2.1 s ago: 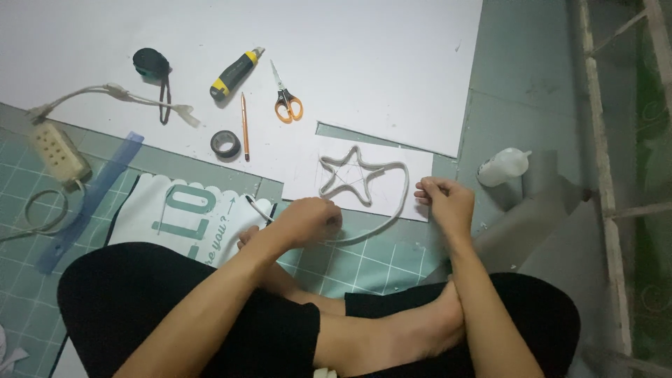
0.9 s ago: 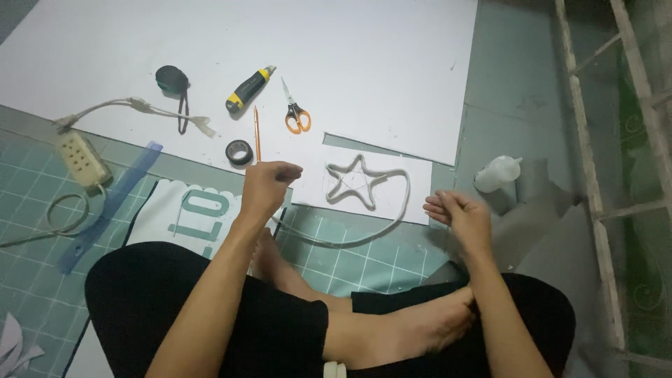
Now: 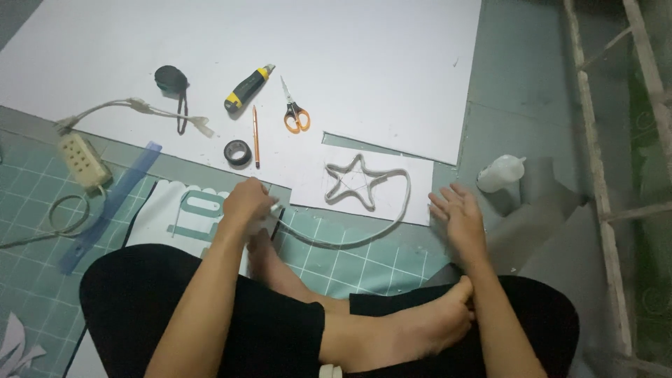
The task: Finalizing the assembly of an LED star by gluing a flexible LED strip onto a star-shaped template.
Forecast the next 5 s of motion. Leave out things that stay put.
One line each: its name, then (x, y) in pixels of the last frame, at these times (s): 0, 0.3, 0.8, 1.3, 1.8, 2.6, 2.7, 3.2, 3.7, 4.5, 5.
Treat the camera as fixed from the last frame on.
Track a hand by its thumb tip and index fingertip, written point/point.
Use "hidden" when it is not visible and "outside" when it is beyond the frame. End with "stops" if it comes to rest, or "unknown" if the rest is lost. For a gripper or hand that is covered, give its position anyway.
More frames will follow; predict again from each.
white template board with star-shaped LED strip: (361, 185) (361, 185) (361, 183) (361, 182) (363, 172) (360, 171) (360, 171) (367, 175) stops
white plastic glue bottle: (501, 173) (501, 173) (501, 173) (501, 173) (501, 173) (501, 173) (501, 173) (501, 173) (503, 173) (393, 191) (371, 201)
left hand: (270, 200)/(264, 198) (312, 184)/(308, 168) (357, 202)/(355, 161) (352, 197)/(358, 162) (354, 188)/(361, 153) (376, 182)/(372, 150) (376, 182)/(373, 151) (368, 170)/(368, 154) (328, 185)/(328, 181) (390, 218)/(386, 170) (363, 220)/(372, 183)
right hand: (451, 202)/(453, 186) (474, 197)/(474, 187) (512, 202)/(507, 202) (494, 201)/(500, 204) (497, 200)/(491, 202) (518, 209)/(516, 204) (517, 207)/(514, 201) (499, 193)/(526, 188) (484, 169)/(517, 166) (380, 215)/(395, 176) (421, 200)/(421, 175)

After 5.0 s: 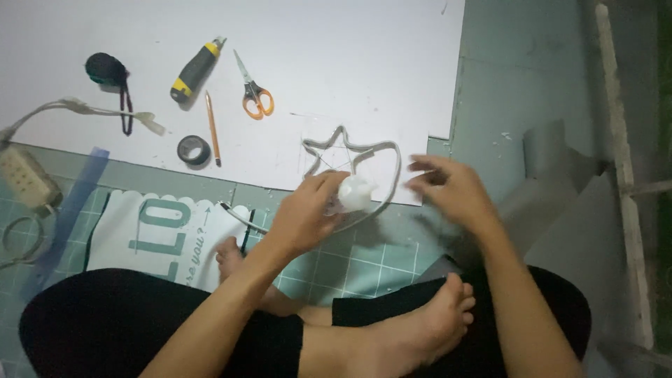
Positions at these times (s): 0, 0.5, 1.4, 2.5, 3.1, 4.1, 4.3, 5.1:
white plastic glue bottle: (351, 195) (342, 210) (343, 212) stops
left hand: (344, 217)/(350, 174) (323, 224)/(339, 189) (329, 228)/(346, 192) (332, 230)/(346, 194) stops
right hand: (410, 190)/(410, 158) (437, 162)/(435, 149) (433, 160)/(429, 152) stops

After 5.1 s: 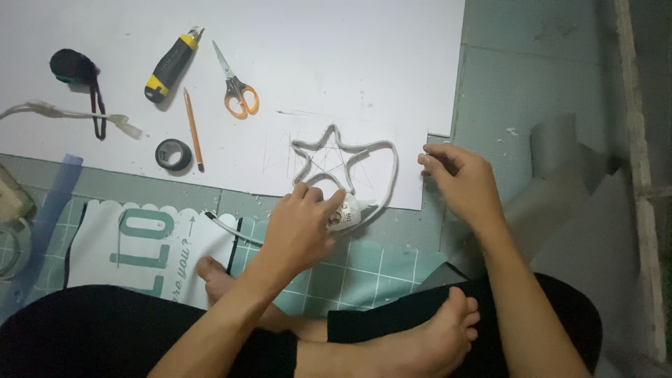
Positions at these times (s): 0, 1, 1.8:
white plastic glue bottle: (341, 213) (342, 213) (336, 195)
left hand: (329, 233)/(341, 197) (332, 231)/(341, 197) (335, 217)/(336, 176)
right hand: (425, 158)/(424, 147) (426, 159)/(422, 148) (411, 180)/(405, 160)

